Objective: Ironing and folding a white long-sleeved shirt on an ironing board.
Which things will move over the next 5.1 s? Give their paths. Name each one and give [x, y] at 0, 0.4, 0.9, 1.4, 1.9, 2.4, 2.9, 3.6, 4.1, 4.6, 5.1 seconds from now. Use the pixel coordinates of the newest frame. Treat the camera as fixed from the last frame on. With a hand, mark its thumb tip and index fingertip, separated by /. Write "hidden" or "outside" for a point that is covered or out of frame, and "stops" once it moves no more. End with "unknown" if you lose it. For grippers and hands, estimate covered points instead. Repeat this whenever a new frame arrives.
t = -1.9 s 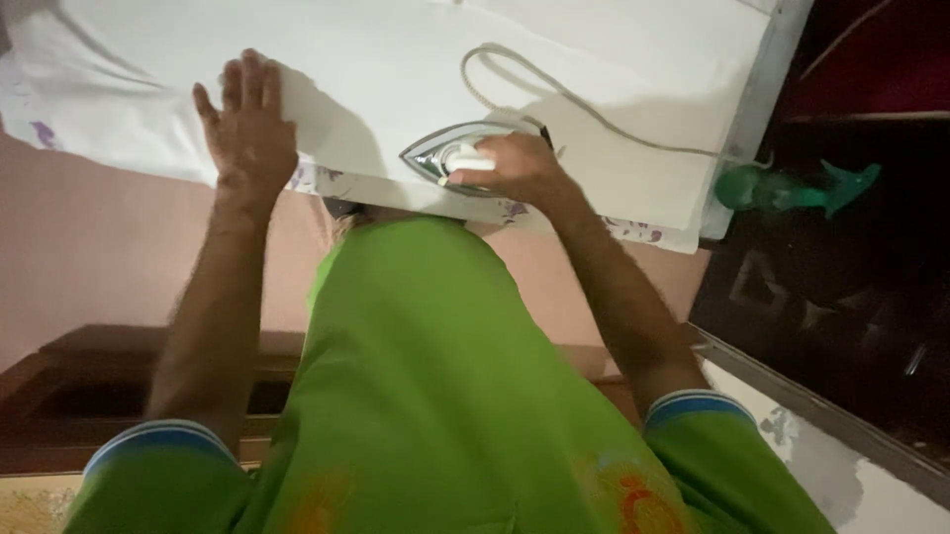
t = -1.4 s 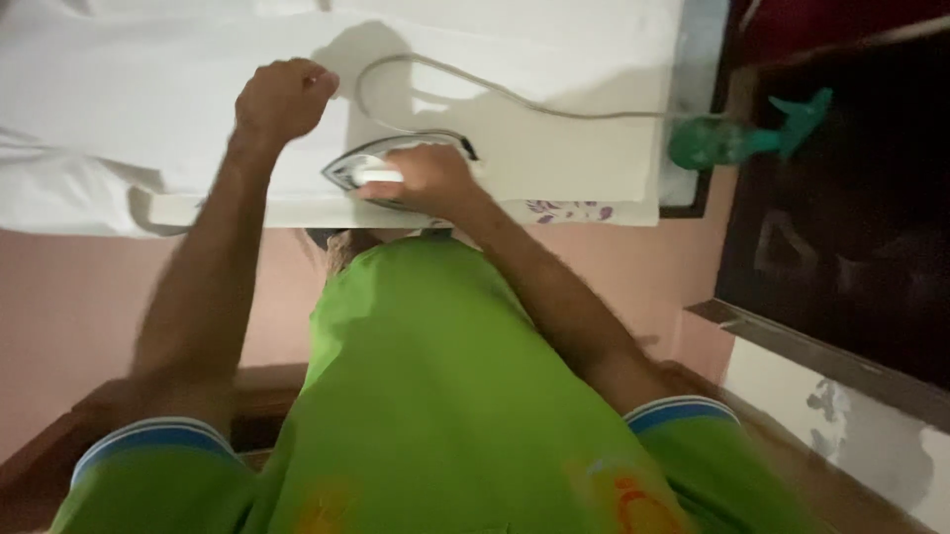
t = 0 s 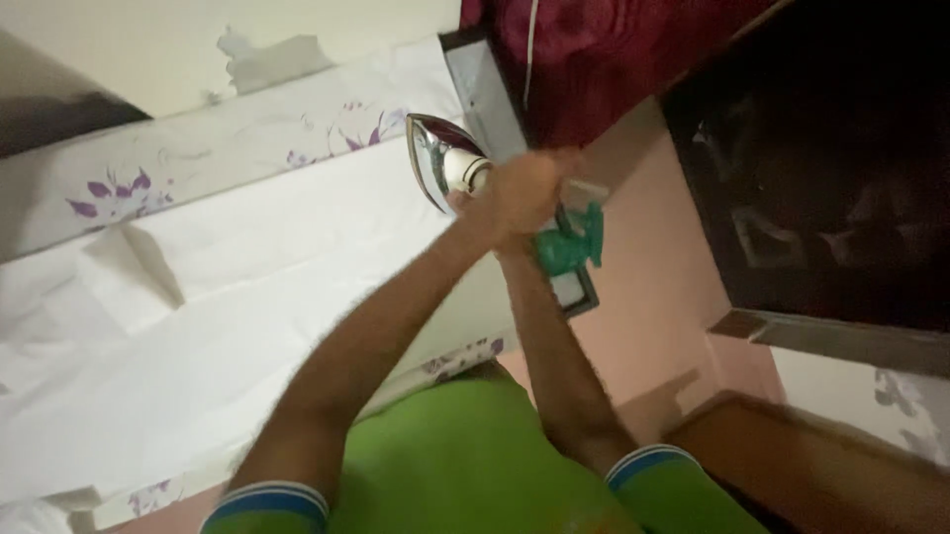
white and steel clothes iron: [453, 168] [513, 85] [528, 55] [527, 68] [517, 76] [532, 101] stops
white long-sleeved shirt: [223, 319] [223, 319] [223, 319] [223, 319] [223, 319] [223, 319] [223, 319] [223, 319] [223, 319] [262, 305] [262, 310]
left hand: [554, 181]/[576, 163] [554, 202]/[566, 182] [436, 275]/[438, 262] [439, 299]/[438, 268] [440, 320]/[426, 281] [460, 358]/[466, 328] [382, 348]/[390, 328] [392, 397]/[388, 358] [304, 408]/[304, 381] [289, 422]/[276, 401] [170, 503]/[136, 501]
right hand: [471, 203]/[488, 184] [519, 123]/[534, 109] [518, 94]/[530, 76] [514, 105]/[530, 86] [506, 118]/[542, 103] [404, 308]/[395, 266] [509, 281]/[531, 244] [489, 361]/[503, 316] [495, 353]/[491, 330] [435, 381]/[428, 353] [319, 416]/[307, 396]

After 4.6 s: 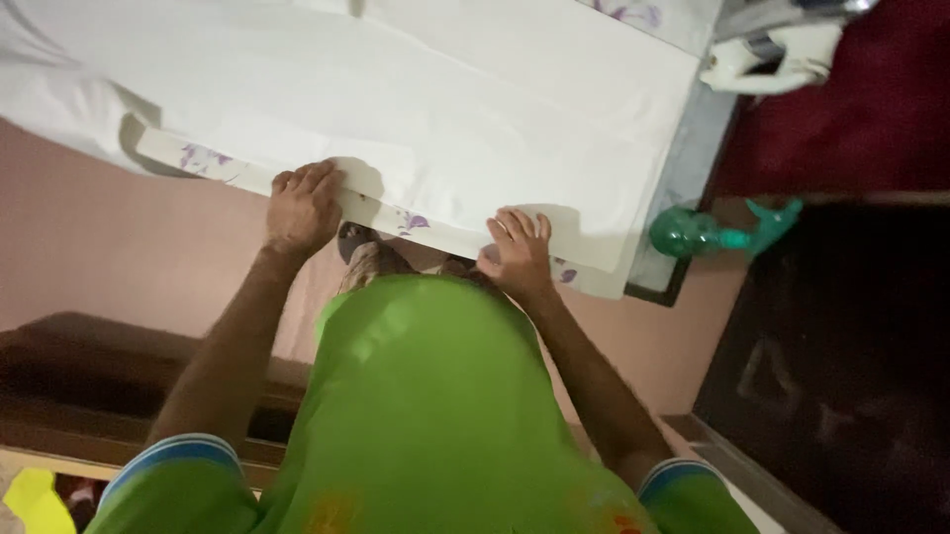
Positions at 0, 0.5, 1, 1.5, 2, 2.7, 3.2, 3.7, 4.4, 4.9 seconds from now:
white long-sleeved shirt: [364, 82] [346, 76] [340, 78] [327, 79] [317, 59] [325, 11] [369, 4] [370, 4] outside outside
left hand: [333, 198]/[335, 169] [175, 194]/[146, 167] [122, 158]/[88, 108] [103, 157]/[81, 111] [75, 167]/[85, 179] outside unknown
right hand: [484, 252]/[494, 224] [370, 207]/[372, 182] [374, 187]/[379, 165] [380, 190]/[375, 169] [379, 181]/[377, 170] [398, 101]/[404, 93] [405, 20]/[407, 9] [392, 49]/[410, 1] [167, 95]/[197, 91] outside

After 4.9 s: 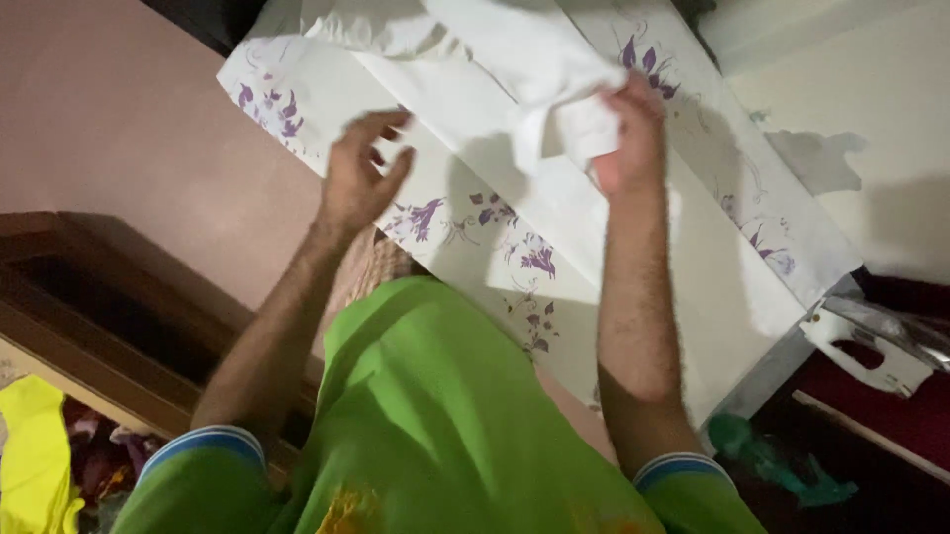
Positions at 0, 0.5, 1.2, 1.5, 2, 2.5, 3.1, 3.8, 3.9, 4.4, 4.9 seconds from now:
white long-sleeved shirt: [549, 148] [551, 151] [569, 149] [565, 147] [555, 143] [580, 170] [574, 192] [571, 193] [576, 194] [599, 197] [575, 186]
left hand: [410, 160]/[409, 127] [358, 79]/[350, 14] [366, 21]/[354, 13] [366, 24]/outside [404, 66]/[411, 64] [476, 132]/[459, 122] [345, 245]/[345, 228] [379, 178]/[360, 152] [430, 206]/[427, 175] [474, 155]/[473, 122] [488, 56]/[481, 46]
right hand: [600, 99]/[601, 77] [711, 170]/[700, 141] [775, 156]/[786, 127] [668, 145]/[676, 131] [533, 201]/[531, 190] [411, 282]/[404, 270] [448, 279]/[442, 259] [594, 268]/[600, 244] [602, 268]/[606, 250] [631, 256]/[642, 245] [659, 234]/[649, 245]

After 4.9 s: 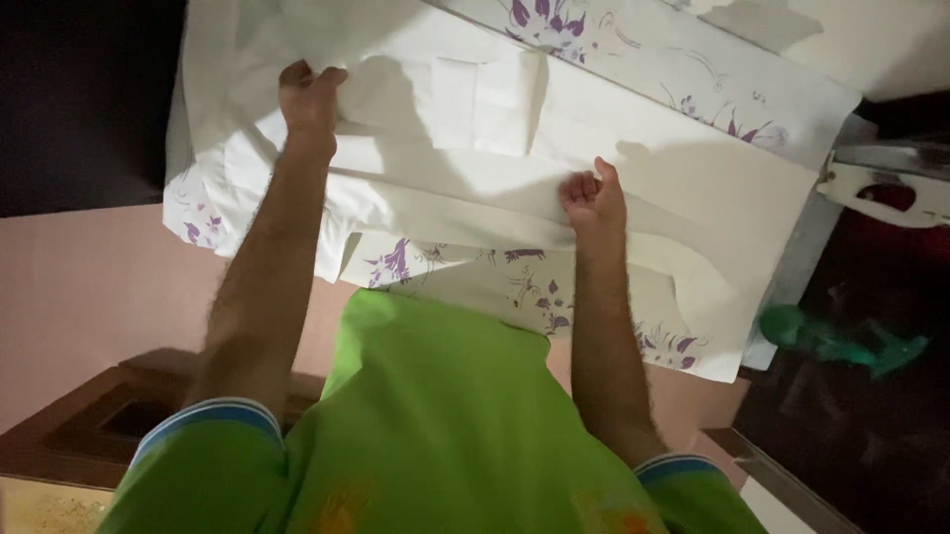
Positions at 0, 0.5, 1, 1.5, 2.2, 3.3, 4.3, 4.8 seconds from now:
left hand: [340, 71]/[331, 64] [343, 41]/[329, 53] [356, 42]/[318, 45] [325, 9]/[324, 18] [341, 58]/[313, 38] [322, 97]/[307, 84] outside outside
right hand: [601, 161]/[597, 176] [593, 165]/[579, 169] [588, 165]/[580, 168] [603, 153]/[592, 161] [598, 166]/[594, 167] [589, 194]/[584, 197] [596, 193]/[589, 195] [598, 189]/[589, 191]

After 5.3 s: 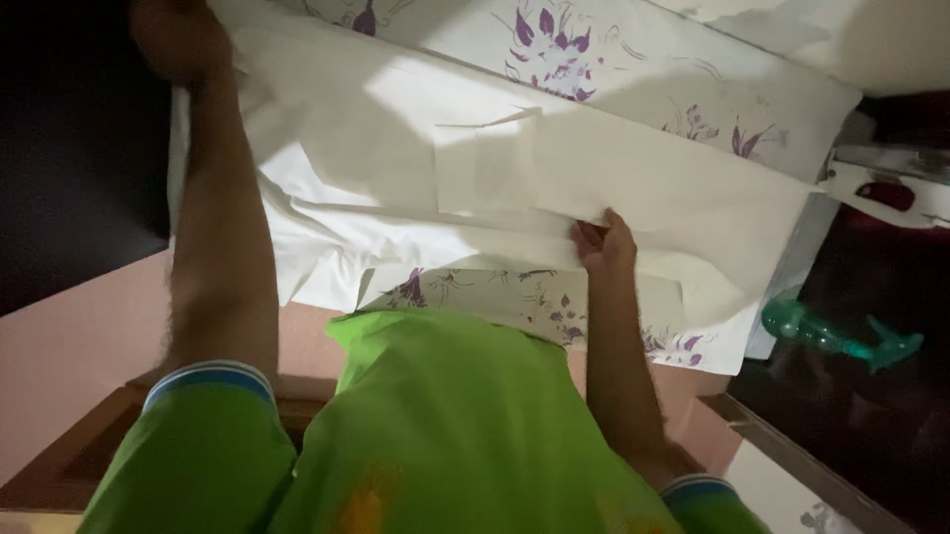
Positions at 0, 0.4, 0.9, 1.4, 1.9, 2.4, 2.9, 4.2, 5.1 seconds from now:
white long-sleeved shirt: [493, 187] [481, 188] [540, 191] [536, 192] [551, 197] [535, 191] [525, 187] [484, 204] [463, 205]
left hand: outside [419, 145]/[418, 136] [599, 224]/[607, 212] [563, 216]/[572, 204] [567, 218]/[573, 210] [580, 223]/[586, 205] [591, 235]/[595, 202] [358, 232]/[358, 225] [278, 298]/[278, 285]
right hand: [607, 212]/[594, 216] [611, 213]/[600, 217] [714, 214]/[680, 215] [757, 221]/[736, 237] [763, 238]/[766, 242] [774, 249]/[811, 249] [677, 254]/[717, 222] [487, 272]/[490, 239] [374, 264]/[364, 229]

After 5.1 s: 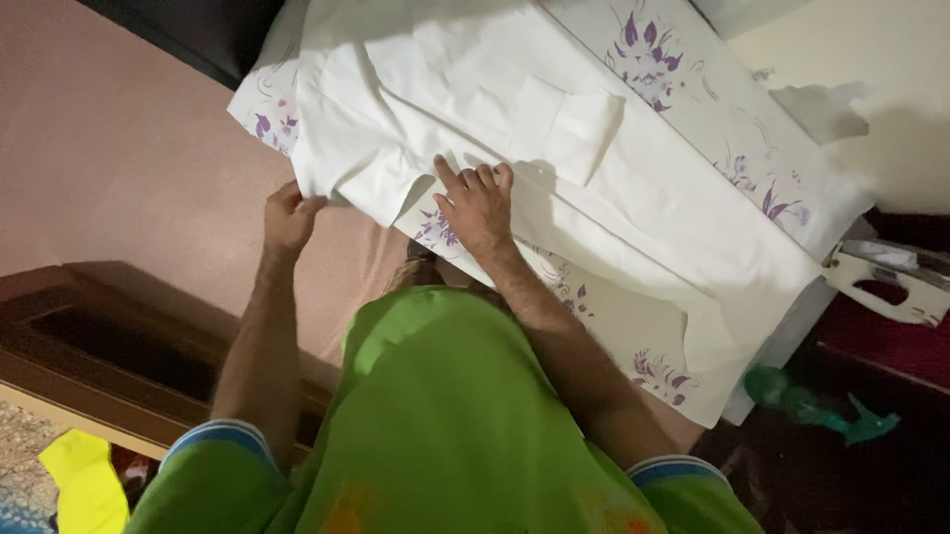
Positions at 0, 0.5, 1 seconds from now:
white long-sleeved shirt: [542, 171] [556, 171] [569, 162]
left hand: [320, 200]/[322, 187] [349, 121]/[358, 111] [388, 13]/outside
right hand: [436, 197]/[442, 159] [467, 166]/[468, 160] [497, 156]/[522, 117]

